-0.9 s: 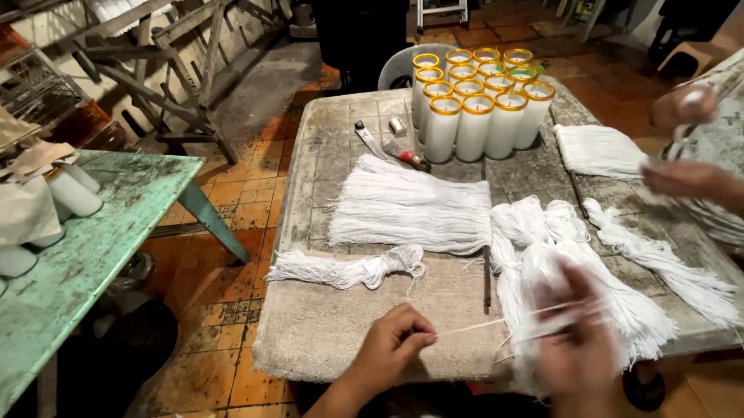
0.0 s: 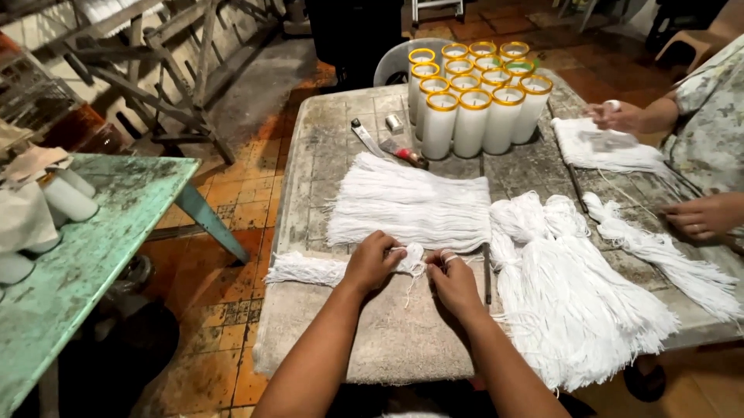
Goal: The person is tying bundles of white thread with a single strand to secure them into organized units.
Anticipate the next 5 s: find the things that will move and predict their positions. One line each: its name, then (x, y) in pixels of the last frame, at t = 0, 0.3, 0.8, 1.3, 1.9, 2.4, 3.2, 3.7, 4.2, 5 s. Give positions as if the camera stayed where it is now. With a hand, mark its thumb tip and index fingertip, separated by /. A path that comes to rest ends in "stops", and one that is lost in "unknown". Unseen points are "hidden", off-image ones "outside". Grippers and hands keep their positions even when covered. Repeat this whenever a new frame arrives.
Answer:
single white thread strand: hidden hidden (437, 259) (432, 280) (428, 305) (427, 319) (438, 331) (431, 335) (439, 332) (440, 318)
small looped bunch of white threads: (450, 259) (445, 262) (463, 285) (606, 301) (565, 292) (568, 300) (580, 334) (528, 318) (493, 342) (481, 325)
left hand: (406, 253)/(401, 250) (405, 255)/(399, 251) (403, 254)/(399, 251) (407, 249)/(403, 242) (361, 303)/(363, 316) (348, 309)/(347, 305) (353, 323)/(351, 324) (386, 305)/(400, 299) (443, 327)/(438, 325) (439, 321)/(435, 315)
right hand: (428, 271)/(426, 266) (423, 271)/(424, 270) (450, 259)/(452, 260) (597, 254)/(584, 281) (538, 292)/(536, 294) (544, 294)/(542, 300) (579, 301)/(588, 283) (491, 319)/(498, 287) (448, 331)/(468, 296) (448, 321)/(445, 320)

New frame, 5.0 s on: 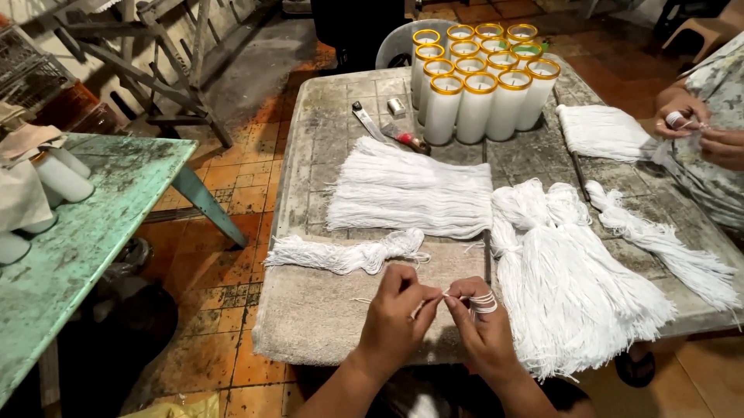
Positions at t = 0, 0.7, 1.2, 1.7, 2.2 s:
small looped bunch of white threads: (482, 303) (482, 296) (498, 317) (468, 251) (435, 247)
left hand: (441, 298)/(437, 292) (437, 295)/(435, 296) (430, 287)/(429, 292) (404, 253)/(402, 240) (402, 247)/(398, 244)
right hand: (450, 298)/(447, 298) (458, 291)/(453, 297) (513, 312)/(506, 313) (441, 259)/(440, 253) (414, 260)/(418, 259)

